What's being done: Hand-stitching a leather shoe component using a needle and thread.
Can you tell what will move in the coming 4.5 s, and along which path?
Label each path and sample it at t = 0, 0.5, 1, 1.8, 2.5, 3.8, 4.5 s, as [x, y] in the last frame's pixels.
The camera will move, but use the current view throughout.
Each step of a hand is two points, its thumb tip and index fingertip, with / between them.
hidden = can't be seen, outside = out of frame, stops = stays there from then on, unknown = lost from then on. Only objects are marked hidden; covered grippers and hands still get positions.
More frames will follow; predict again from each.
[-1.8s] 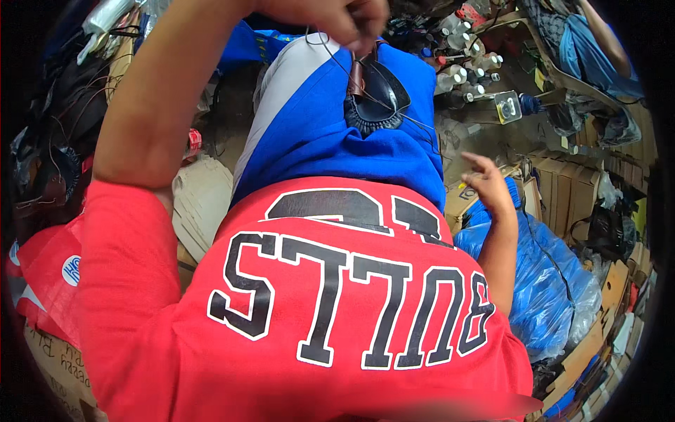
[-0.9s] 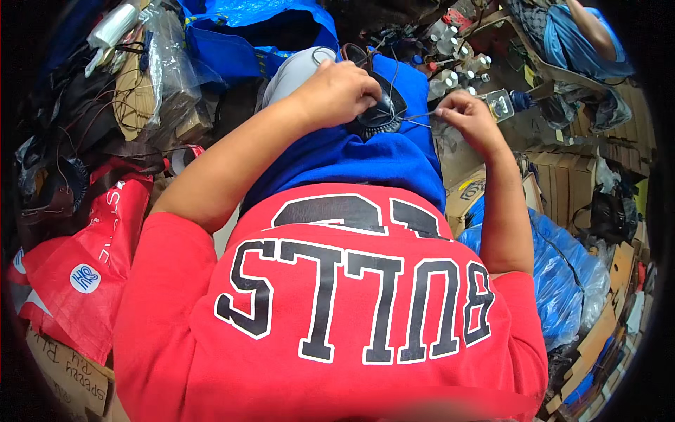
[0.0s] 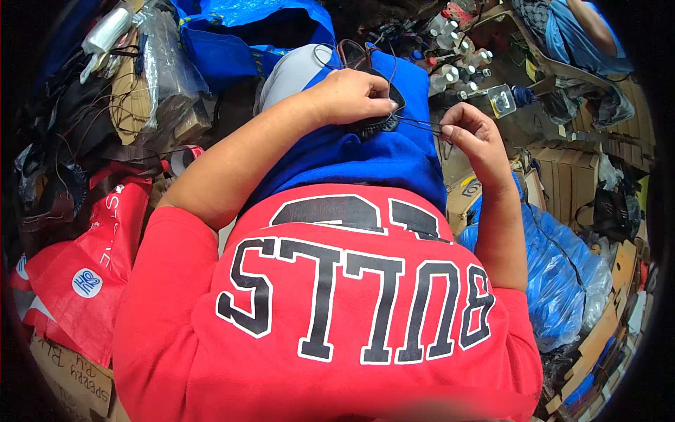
needle with dark thread: [420, 123] [420, 122] [401, 117] [426, 107] [412, 120] [397, 117] [393, 125]
left hand: [390, 111]/[375, 104] [405, 120]/[380, 106] [377, 110]/[378, 106] outside/[283, 11] unknown
right hand: [445, 131]/[444, 130] [439, 120]/[438, 120] [408, 120]/[410, 118] [494, 83]/[484, 83] [569, 214]/[570, 214] [402, 128]/[399, 118] [412, 126]/[400, 124]

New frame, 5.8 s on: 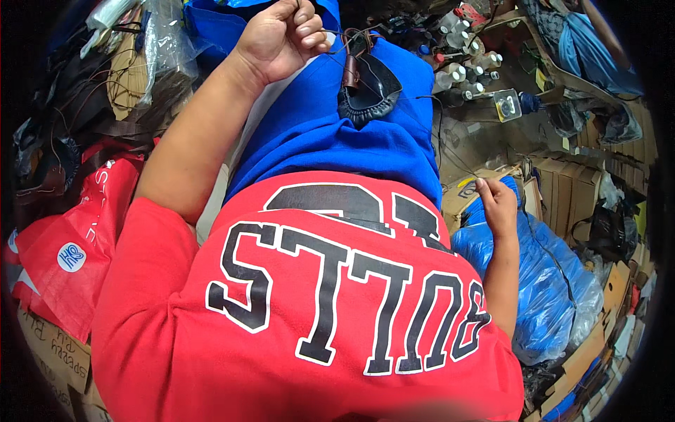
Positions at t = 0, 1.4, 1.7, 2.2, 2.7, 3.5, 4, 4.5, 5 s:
black and brown leather shoe upper: [368, 84] [366, 78] [371, 84] [382, 73] [387, 63] [374, 69] [375, 81] stops
needle with dark thread: [430, 100] [345, 95] [366, 109] [387, 94] hidden hidden [403, 108] [427, 107] [402, 97]
left hand: outside/[294, 18] [320, 13]/[314, 7] [357, 70]/[371, 39] [367, 60]/[373, 35] [363, 51]/[356, 36] [360, 123]/[365, 107] [388, 91]/[402, 88] [381, 95]/[397, 88] [380, 94]/[396, 87]
right hand: [478, 180]/[485, 192] [386, 122]/[399, 126] [388, 115]/[402, 125] [403, 96]/[418, 106] [418, 89]/[421, 105] [397, 92]/[407, 97] [404, 113]/[422, 121] [444, 127]/[440, 116] [415, 110]/[411, 102]

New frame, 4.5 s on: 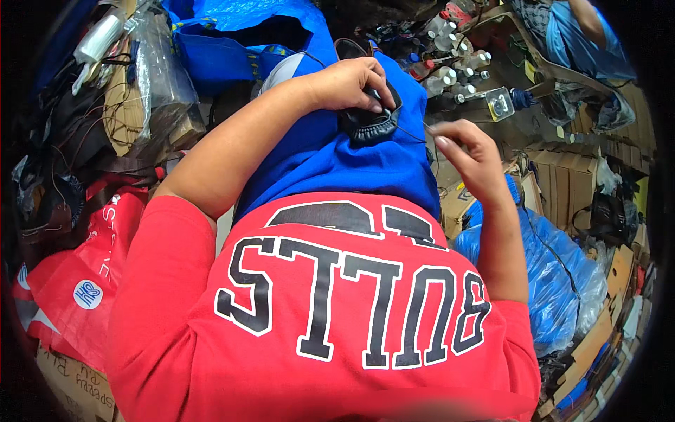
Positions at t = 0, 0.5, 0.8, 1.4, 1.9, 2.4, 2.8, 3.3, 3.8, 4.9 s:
black and brown leather shoe upper: [370, 105] [369, 107] [367, 108] [368, 107] [369, 106] [369, 105] [366, 97] [370, 97] [370, 96] [372, 92]
needle with dark thread: [422, 127] [397, 117] [394, 118] [396, 121] [394, 116] [392, 116] [374, 112] [381, 113] [385, 115] [388, 123]
right hand: [439, 144]/[435, 133] [410, 127]/[406, 119] [411, 127]/[407, 119] [410, 129]/[408, 121] [408, 124]/[404, 116] [402, 125]/[397, 115] [409, 138]/[399, 123] [419, 134]/[398, 118] [418, 131]/[397, 118] [396, 127]/[393, 118]

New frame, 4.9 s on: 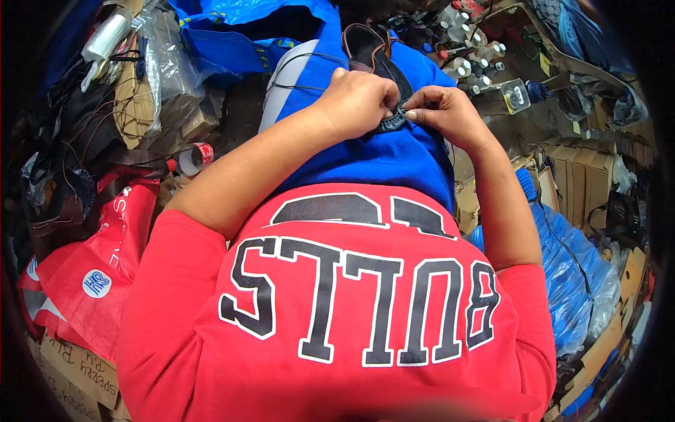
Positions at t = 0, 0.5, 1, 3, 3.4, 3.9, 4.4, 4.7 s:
black and brown leather shoe upper: [384, 80] [384, 83] [386, 80] [380, 97] stops
needle with dark thread: [401, 112] [418, 111] [426, 109] [420, 101] [413, 108] [406, 110] [401, 112] [396, 110]
left hand: [386, 111]/[386, 105] [373, 105]/[373, 104] [378, 110]/[380, 106] [370, 85]/[389, 73] [396, 101]/[397, 95] [392, 106]/[402, 104] [386, 112]/[402, 109] [389, 102]/[395, 88]
right hand: [409, 116]/[406, 107] [426, 121]/[429, 117] [449, 91]/[453, 88] [447, 119]/[440, 105] [425, 113]/[422, 105] [419, 120]/[412, 110] [428, 118]/[411, 113] [414, 118]/[404, 113]

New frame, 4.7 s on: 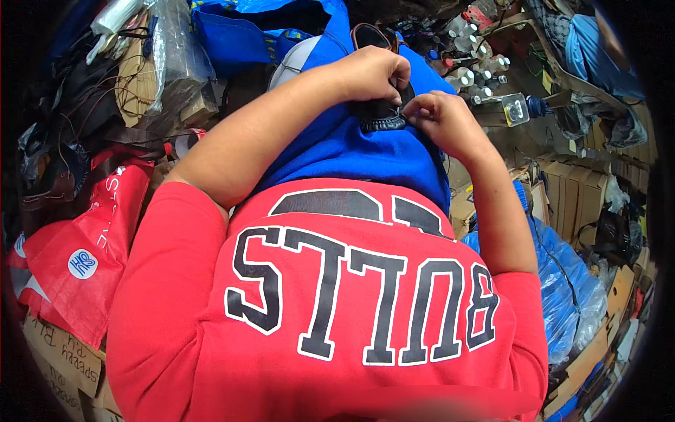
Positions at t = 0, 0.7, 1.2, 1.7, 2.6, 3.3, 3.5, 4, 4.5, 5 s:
black and brown leather shoe upper: [383, 95] [384, 91] [384, 91] [379, 84] [388, 73] [394, 69] [392, 70] [395, 77] [387, 83] [385, 83]
needle with dark thread: [401, 111] [433, 118] [431, 125] [377, 96] [347, 81] [318, 71] [318, 71] [439, 119] [417, 100] [416, 100]
left hand: [394, 103]/[401, 90] [336, 1]/[341, 37] [277, 2]/[285, 15] [361, 47]/[348, 37] [334, 19]/[330, 14] [394, 129]/[392, 107] [390, 130]/[386, 110] [391, 129]/[382, 110] [388, 88]/[410, 84] [389, 93]/[407, 87]
right hand: [417, 121]/[408, 115] [497, 176]/[492, 181] [511, 180]/[504, 169] [398, 106]/[404, 99] [406, 106]/[415, 115] [414, 96]/[422, 98] [417, 102]/[428, 111] [452, 125]/[466, 141] [437, 116]/[429, 104] [434, 110]/[426, 101]

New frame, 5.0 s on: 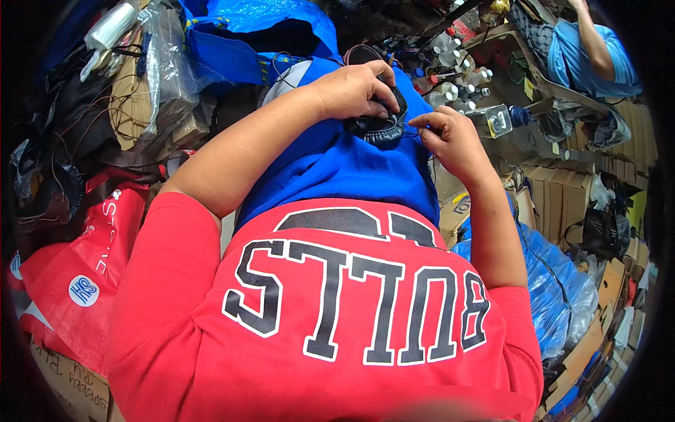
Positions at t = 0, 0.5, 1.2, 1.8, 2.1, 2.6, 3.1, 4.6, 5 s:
black and brown leather shoe upper: [378, 110] [378, 107] [386, 101] [387, 102] [387, 101] [386, 102] [388, 98] [384, 102] [384, 102]
needle with dark thread: [407, 126] [400, 121] [382, 131] [393, 124] [396, 124] [395, 125] [399, 126] [411, 128] [428, 126]
left hand: [381, 117]/[397, 110] [384, 116]/[397, 110] [360, 126]/[372, 125] [372, 117]/[384, 115] [376, 119]/[385, 117] [374, 126]/[382, 118] [387, 123]/[386, 118] [338, 109]/[340, 108] [266, 33]/[271, 36]
right hand: [423, 132]/[415, 124] [411, 129]/[406, 121] [421, 152]/[410, 136] [422, 136]/[409, 128] [419, 139]/[408, 128] [413, 142]/[405, 126] [404, 130]/[405, 126] [430, 135]/[424, 132] [499, 110]/[490, 107]

